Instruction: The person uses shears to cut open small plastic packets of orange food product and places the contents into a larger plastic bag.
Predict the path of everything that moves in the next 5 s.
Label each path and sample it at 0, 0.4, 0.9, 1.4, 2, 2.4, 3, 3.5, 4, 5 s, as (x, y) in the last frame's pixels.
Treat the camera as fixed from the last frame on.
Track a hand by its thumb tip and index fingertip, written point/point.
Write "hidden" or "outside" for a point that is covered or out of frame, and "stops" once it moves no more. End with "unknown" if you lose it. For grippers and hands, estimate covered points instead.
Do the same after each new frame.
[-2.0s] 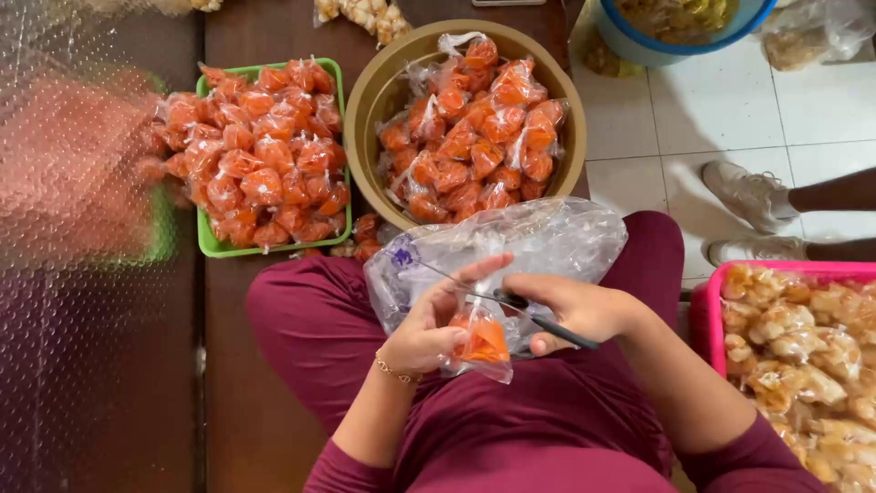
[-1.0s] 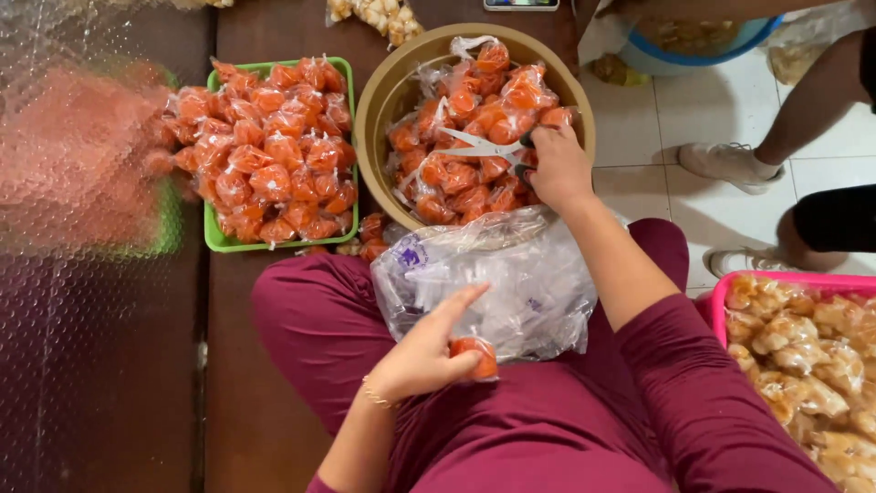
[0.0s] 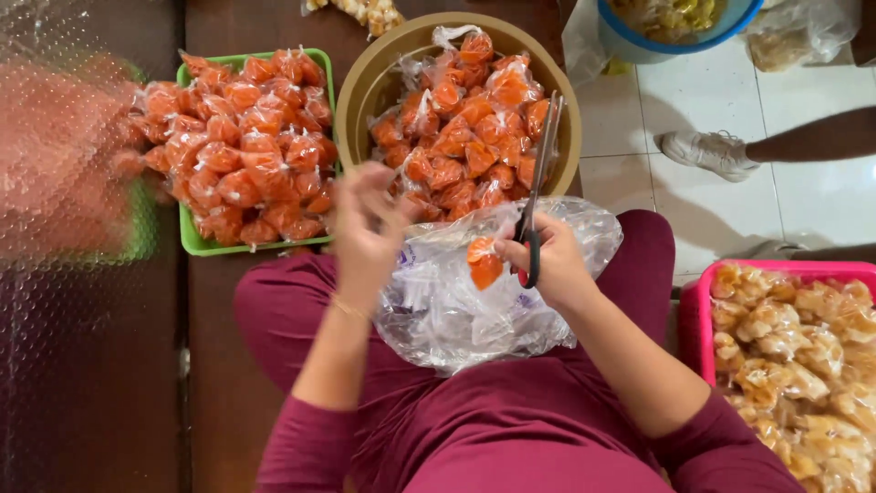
black-handled shears: (531, 205) (531, 207) (521, 268) (550, 302) (520, 309) (540, 245) (471, 114) (550, 163) (526, 211) (519, 309)
small orange food packet: (483, 263) (473, 310) (452, 286) (465, 322) (473, 357) (478, 325) (462, 334) (250, 175) (239, 173) (239, 173)
small orange food packet: hidden hidden hidden hidden hidden hidden (506, 89) (506, 185) (470, 275) (471, 339)
left hand: (420, 207)/(386, 173) (481, 303)/(468, 270) (454, 276)/(440, 273) (463, 312)/(455, 250) (455, 352)/(486, 276) (474, 308)/(469, 287) (463, 327)/(460, 283) (234, 173)/(215, 171) (510, 282)/(445, 236) (468, 322)/(484, 253)
right hand: (490, 243)/(503, 238) (497, 241)/(508, 231) (514, 299)/(518, 289) (563, 335)/(554, 323) (527, 349)/(535, 328) (524, 277)/(540, 272) (484, 144)/(494, 115) (517, 182)/(535, 171) (477, 253)/(493, 235) (539, 345)/(519, 323)

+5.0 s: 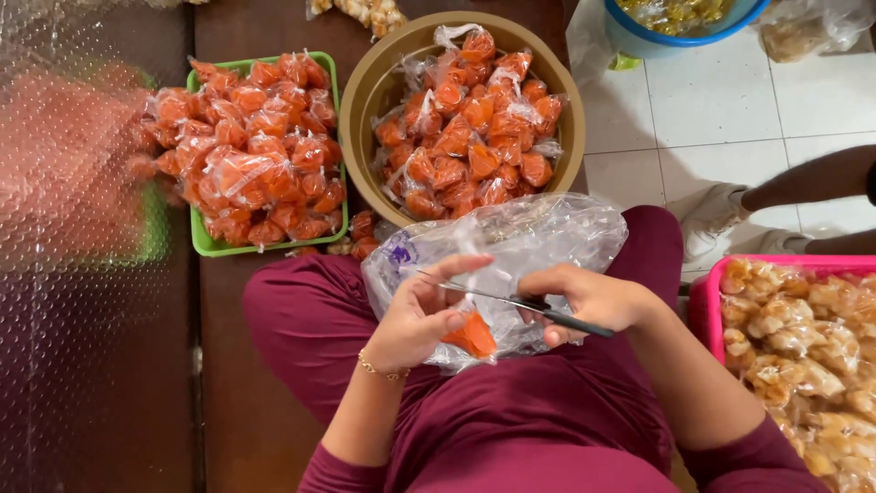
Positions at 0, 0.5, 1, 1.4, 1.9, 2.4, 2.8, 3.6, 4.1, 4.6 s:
black-handled shears: (520, 304) (519, 300) (503, 127) (480, 116) (549, 153) (507, 248) (488, 261) (478, 189) (479, 190) (481, 195)
small orange food packet: (471, 334) (466, 341) (474, 336) (465, 358) (397, 272) (252, 160) hidden hidden hidden hidden
small orange food packet: hidden hidden hidden hidden (511, 189) (491, 256) (489, 251) (473, 222) stops
heap of orange food packets: (249, 149) (249, 149) (249, 149) (249, 149) (249, 149) (249, 149) (247, 143) (253, 134) (256, 124) (251, 126)
left hand: (467, 317)/(483, 249) (464, 326)/(481, 256) (486, 324)/(483, 281) (475, 348)/(478, 293) (382, 260)/(398, 253) (268, 171)/(262, 154) (261, 188)/(236, 148) (321, 192)/(235, 149) (268, 134)/(211, 102) (271, 136)/(217, 80)
right hand: (540, 340)/(521, 318) (526, 336)/(542, 319) (504, 171)/(522, 136) (497, 148)/(508, 124) (514, 190)/(526, 182) (497, 273)/(506, 264) (484, 279)/(495, 270) (488, 213)/(494, 201) (497, 214)/(496, 205) (503, 216)/(505, 210)

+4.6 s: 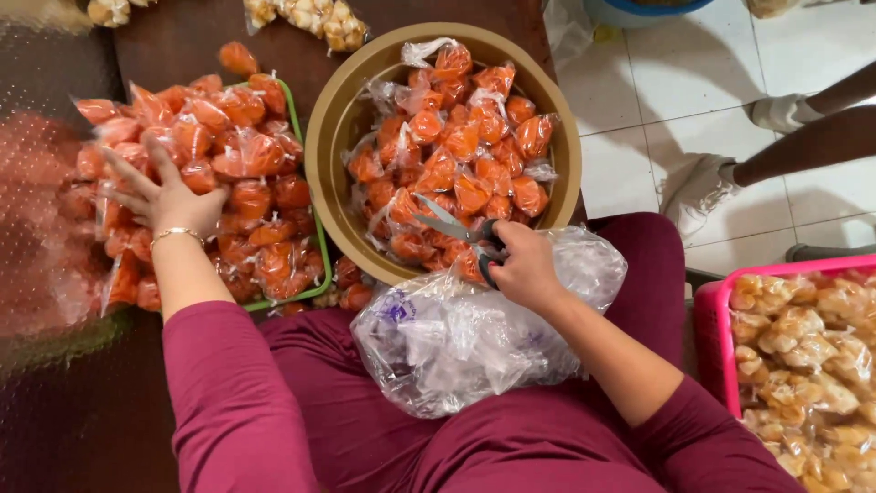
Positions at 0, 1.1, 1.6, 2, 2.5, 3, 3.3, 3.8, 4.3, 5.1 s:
black-handled shears: (469, 236) (538, 290) (547, 382) (522, 397) (501, 382) (509, 381) (518, 259) (460, 197) (610, 201) (526, 340)
small orange food packet: (469, 266) (500, 401) (448, 418) (481, 442) (467, 429) (481, 428) (472, 381) (437, 398) (244, 259) hidden
small orange food packet: hidden hidden hidden hidden hidden hidden hidden (522, 194) (525, 226) (471, 365)
heap of orange food packets: (194, 189) (197, 221) stops
left hand: (222, 188)/(144, 133) (519, 398)/(522, 368) (453, 413)/(438, 340) (491, 442)/(501, 360) (476, 422)/(487, 350) (495, 426)/(503, 351) (478, 367)/(456, 321) (463, 402)/(468, 361) (222, 266)/(198, 264) (466, 355)/(469, 333)
right hand: (495, 257)/(497, 251) (513, 320)/(527, 311) (547, 424)/(551, 398) (546, 448)/(527, 402) (517, 440)/(538, 390) (519, 422)/(530, 391) (514, 299)/(534, 288) (477, 227)/(481, 215) (554, 226)/(572, 219) (484, 353)/(498, 336)

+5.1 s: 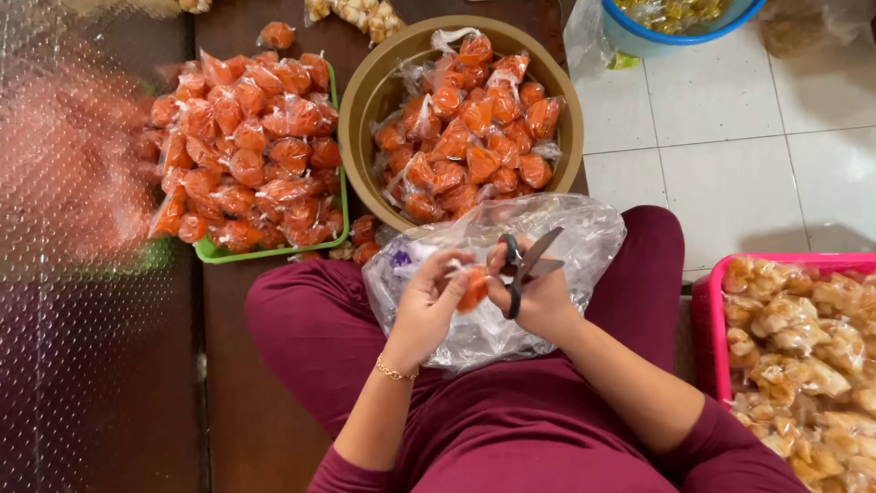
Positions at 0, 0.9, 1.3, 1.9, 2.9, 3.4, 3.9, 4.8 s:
black-handled shears: (521, 270) (509, 324) (514, 313) (525, 145) (607, 179) (558, 210) (535, 317) (516, 241)
small orange food packet: (469, 286) (463, 357) (458, 364) (478, 357) (283, 196) hidden hidden hidden
small orange food packet: hidden hidden hidden hidden (518, 238) (501, 330) (441, 334) (477, 349)
left hand: (466, 272)/(470, 255) (473, 355)/(502, 266) (463, 361)/(495, 267) (488, 349)/(487, 279) (285, 200)/(257, 205) (514, 330)/(507, 305) (438, 321)/(434, 247) (484, 336)/(477, 281)
right hand: (482, 280)/(497, 265) (538, 363)/(515, 339) (528, 352)/(536, 339) (546, 174)/(554, 145) (543, 225)/(556, 209) (508, 249)/(523, 235) (552, 358)/(543, 339) (501, 271)/(518, 263)

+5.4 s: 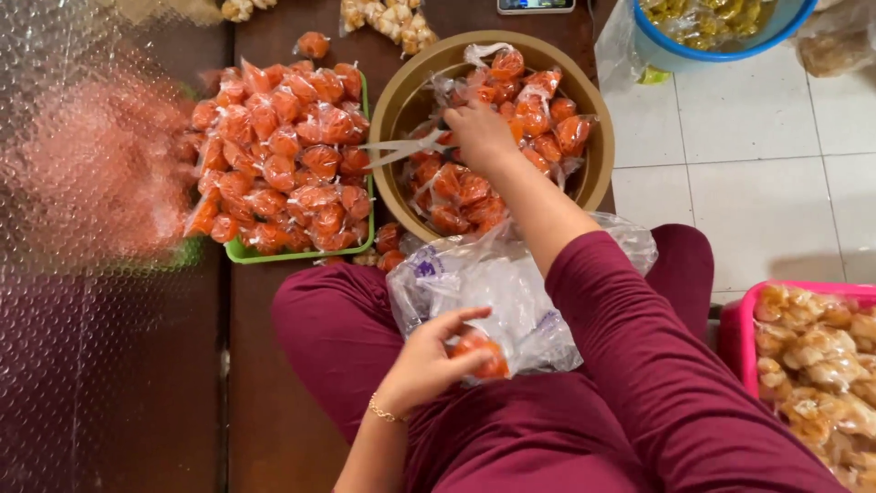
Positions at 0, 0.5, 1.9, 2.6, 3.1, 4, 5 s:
black-handled shears: (427, 144) (545, 146) (573, 327) (550, 329) (559, 258) (412, 176) (568, 245)
small orange food packet: (479, 355) (317, 209) hidden hidden hidden hidden hidden
small orange food packet: hidden (511, 170) (476, 341) (489, 361) (500, 372) (292, 204) hidden
left hand: (491, 357)/(492, 312) (303, 201)/(295, 200) (478, 322)/(483, 265) (493, 342)/(507, 293) (515, 354)/(526, 300) (268, 191)/(259, 188) (511, 297)/(509, 258)
right hand: (469, 144)/(451, 124) (514, 151)/(529, 148) (585, 364)/(564, 338) (552, 367)/(572, 337) (538, 291)/(548, 277) (439, 203)/(437, 173) (520, 287)/(528, 257)

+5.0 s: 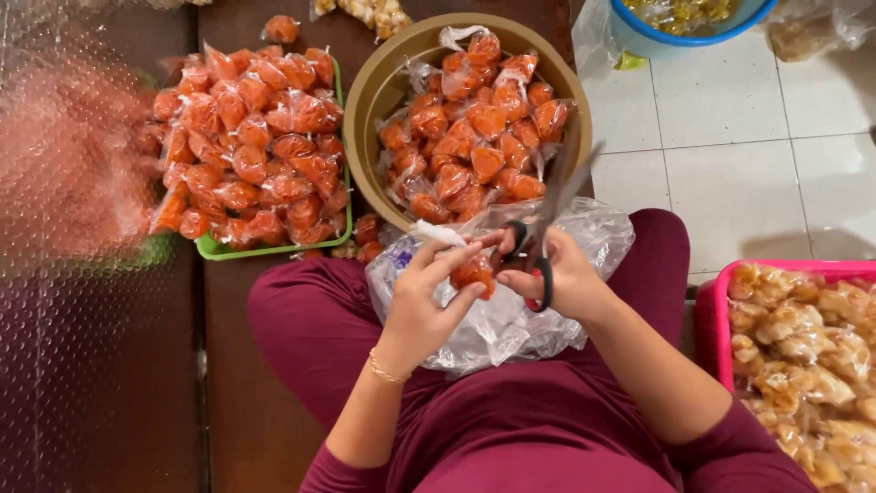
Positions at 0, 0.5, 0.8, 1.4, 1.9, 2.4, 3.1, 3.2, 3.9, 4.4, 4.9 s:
black-handled shears: (539, 230) (540, 309) (513, 305) (550, 217) (509, 134) (580, 122) (543, 207) (546, 242) (520, 309) (499, 218) (370, 174)
small orange food packet: (472, 273) (424, 312) (459, 338) (472, 318) (467, 336) (275, 190) hidden hidden hidden hidden hidden
small orange food packet: hidden hidden hidden hidden hidden (528, 147) (478, 299) (461, 305) (459, 339) (476, 340) (465, 363)
left hand: (483, 285)/(480, 245) (436, 310)/(440, 238) (467, 331)/(499, 263) (487, 332)/(498, 283) (474, 345)/(505, 299) (261, 186)/(233, 190) (502, 299)/(503, 272) (474, 303)/(481, 260) (461, 326)/(484, 268) (488, 321)/(484, 284) (474, 340)/(488, 313)
right hand: (493, 275)/(499, 244) (550, 344)/(535, 325) (533, 349)/(504, 314) (522, 238)/(537, 227) (529, 168)/(537, 157) (547, 143)/(566, 130) (494, 249)/(511, 225) (524, 277)/(518, 242) (532, 350)/(534, 318) (489, 256)/(498, 242) (404, 195)/(400, 169)

